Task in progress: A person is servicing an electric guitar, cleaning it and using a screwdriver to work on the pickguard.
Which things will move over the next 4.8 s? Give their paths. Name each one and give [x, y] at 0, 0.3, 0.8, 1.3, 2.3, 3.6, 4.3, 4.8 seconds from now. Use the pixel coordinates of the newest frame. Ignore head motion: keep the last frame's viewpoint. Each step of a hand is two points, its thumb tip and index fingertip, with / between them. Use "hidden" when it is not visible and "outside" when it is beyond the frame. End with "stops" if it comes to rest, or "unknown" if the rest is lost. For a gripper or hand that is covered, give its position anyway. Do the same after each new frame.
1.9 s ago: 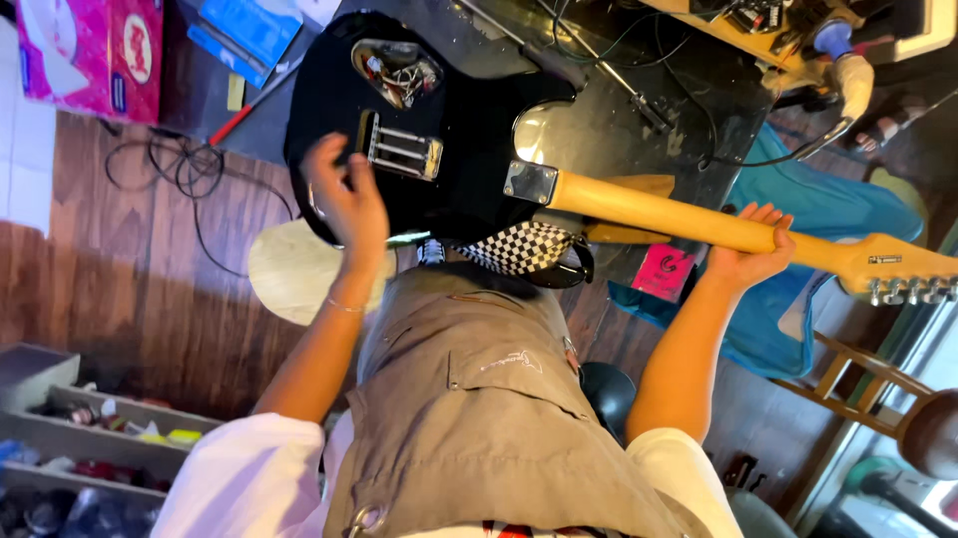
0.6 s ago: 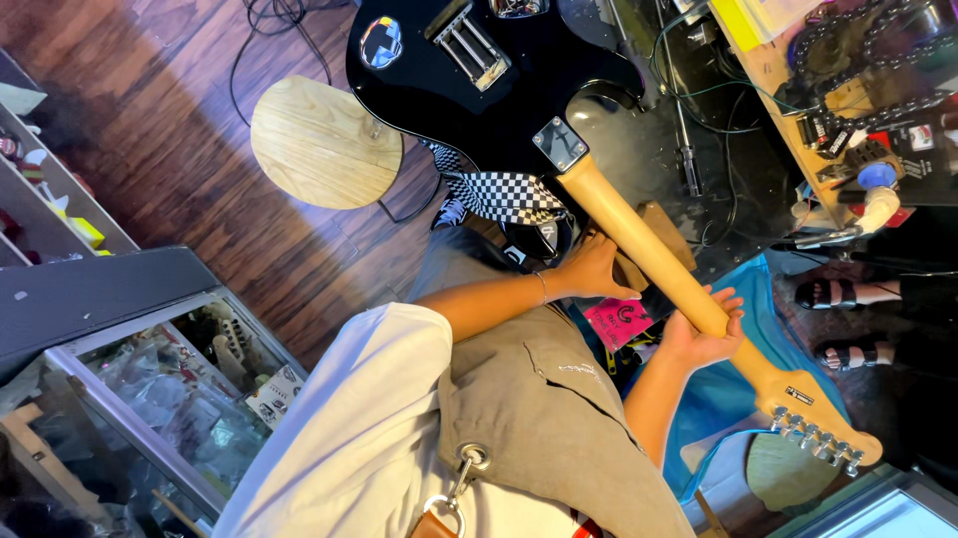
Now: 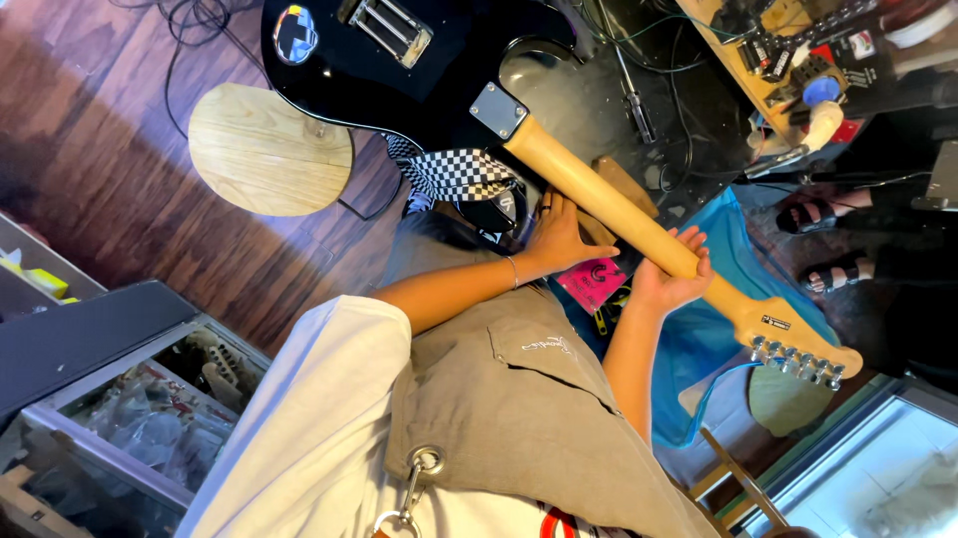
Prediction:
black electric guitar: [457, 78] [459, 77] [468, 84] [479, 100] [484, 95] [472, 105] stops
left hand: [618, 256]/[577, 193] [618, 255]/[574, 210] [347, 63]/[347, 62] [270, 5]/[281, 30] outside outside outside outside
right hand: [707, 258]/[705, 255] [704, 260]/[700, 259] [699, 254]/[689, 241] [691, 250]/[678, 243] [689, 283]/[678, 312] [540, 135]/[525, 158] [542, 207]/[517, 227] [543, 202]/[522, 220]

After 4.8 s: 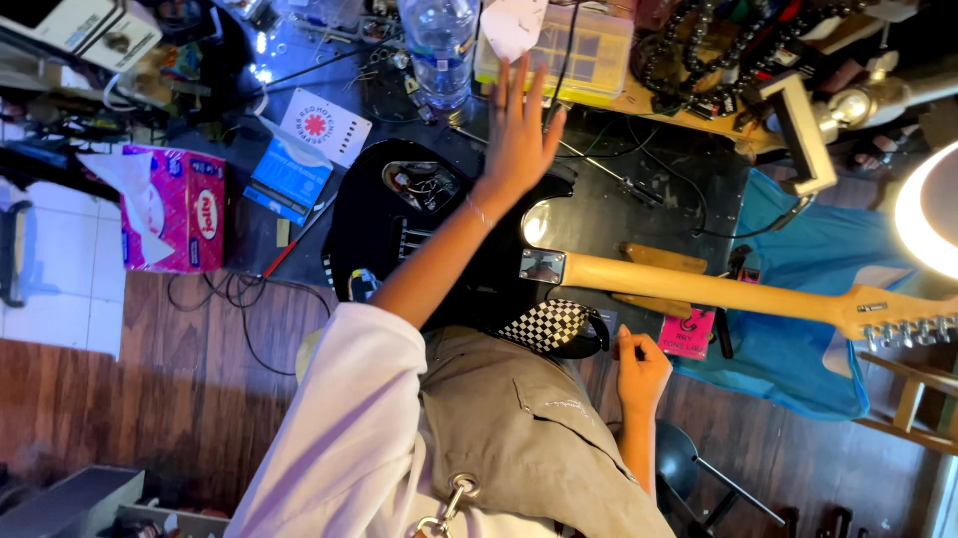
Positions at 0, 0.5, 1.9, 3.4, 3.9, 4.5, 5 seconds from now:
white cover plate with red band logo: [325, 127] [324, 127] [364, 144] [328, 238] [426, 260] [436, 244] [432, 243]
left hand: [564, 108]/[544, 61] [310, 154]/[307, 130] [328, 129]/[339, 140] [240, 264]/[202, 251] [350, 266]/[352, 257] [398, 269]/[384, 257] [397, 268]/[383, 257]
right hand: [625, 331]/[616, 352] [609, 296]/[605, 320] [529, 241]/[533, 240] [341, 237]/[342, 230] [443, 250]/[445, 238] [444, 259]/[457, 224] [441, 285]/[454, 229]

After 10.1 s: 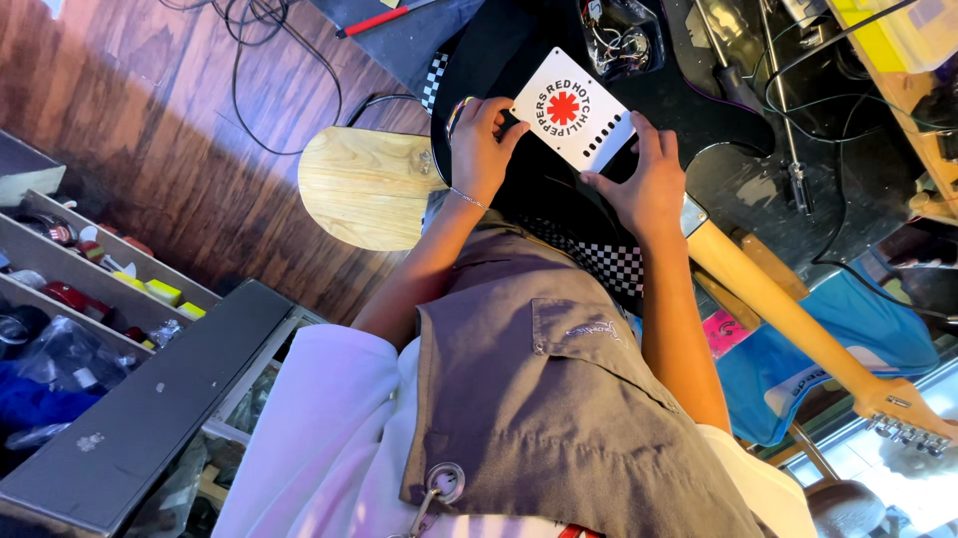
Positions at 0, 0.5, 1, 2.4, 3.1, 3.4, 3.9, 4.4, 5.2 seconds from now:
white cover plate with red band logo: [572, 111] [570, 110] [570, 110] [568, 144] [567, 117] [571, 116] stops
left hand: [525, 124]/[512, 105] [525, 124]/[511, 105] [525, 123]/[511, 105] [574, 187]/[604, 125] [527, 122]/[514, 101] [531, 121]/[518, 97] stops
right hand: [585, 179]/[636, 115] [586, 174]/[639, 111] [586, 175]/[639, 111] [589, 201]/[616, 144] [576, 178]/[629, 121] [583, 176]/[639, 122] [584, 174]/[641, 121] [589, 175]/[642, 120] [592, 176]/[644, 120]

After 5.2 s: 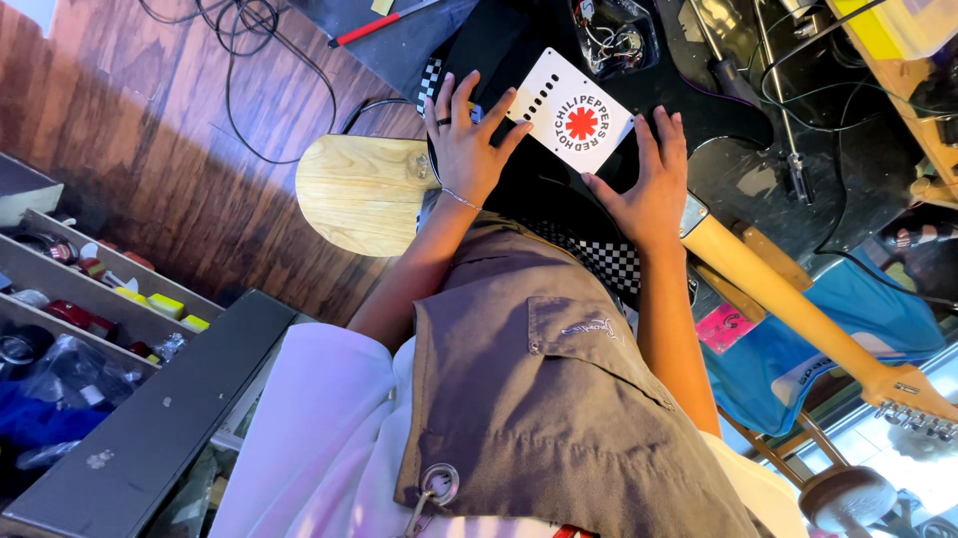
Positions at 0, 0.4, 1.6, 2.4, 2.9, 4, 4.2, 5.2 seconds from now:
left hand: [530, 122]/[515, 95] [531, 122]/[516, 95] [532, 122]/[518, 96] [530, 121]/[515, 91] [522, 116]/[500, 83] [513, 116]/[498, 90] stops
right hand: [589, 175]/[639, 117] [592, 176]/[645, 118] [601, 175]/[618, 136] [599, 168]/[616, 129] [607, 164]/[635, 124] outside outside outside

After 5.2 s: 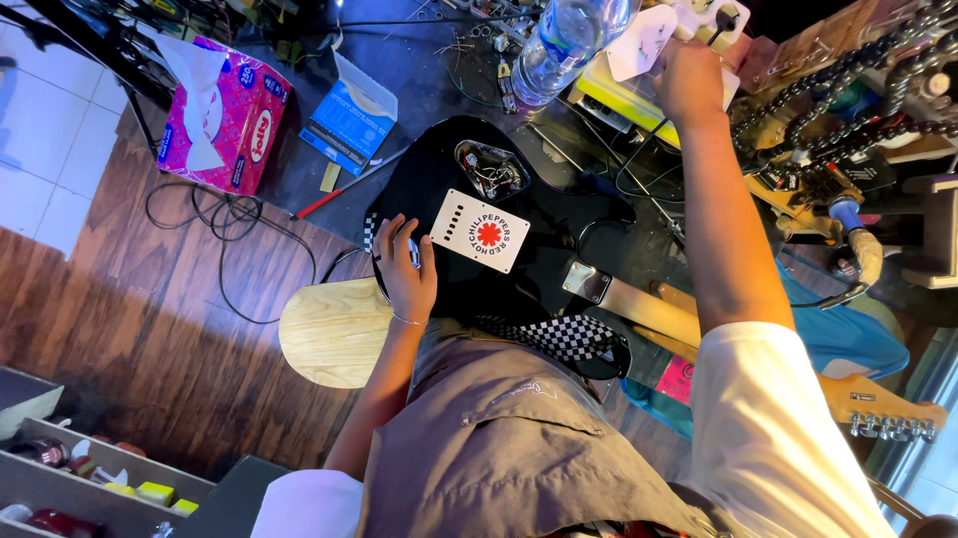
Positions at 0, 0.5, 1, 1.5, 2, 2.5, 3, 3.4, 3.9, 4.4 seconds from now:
small metal screws: hidden hidden hidden hidden hidden hidden hidden [558, 207] [550, 198] [528, 205]
left hand: [424, 236]/[416, 223] [431, 242]/[428, 231] [434, 245]/[435, 235] [431, 253]/[433, 245] [448, 247]/[451, 241] [456, 242]/[460, 235] [514, 182]/[532, 180] [556, 167]/[586, 163] [553, 157]/[591, 145] [528, 161]/[558, 156]
right hand: [674, 76]/[665, 76] [646, 77]/[669, 68] [664, 79]/[664, 78] [644, 75]/[661, 66] [651, 79]/[660, 79] [673, 83]/[663, 80] [605, 176]/[604, 163] [569, 214]/[564, 201] [686, 84]/[682, 74] [670, 74]/[675, 79]

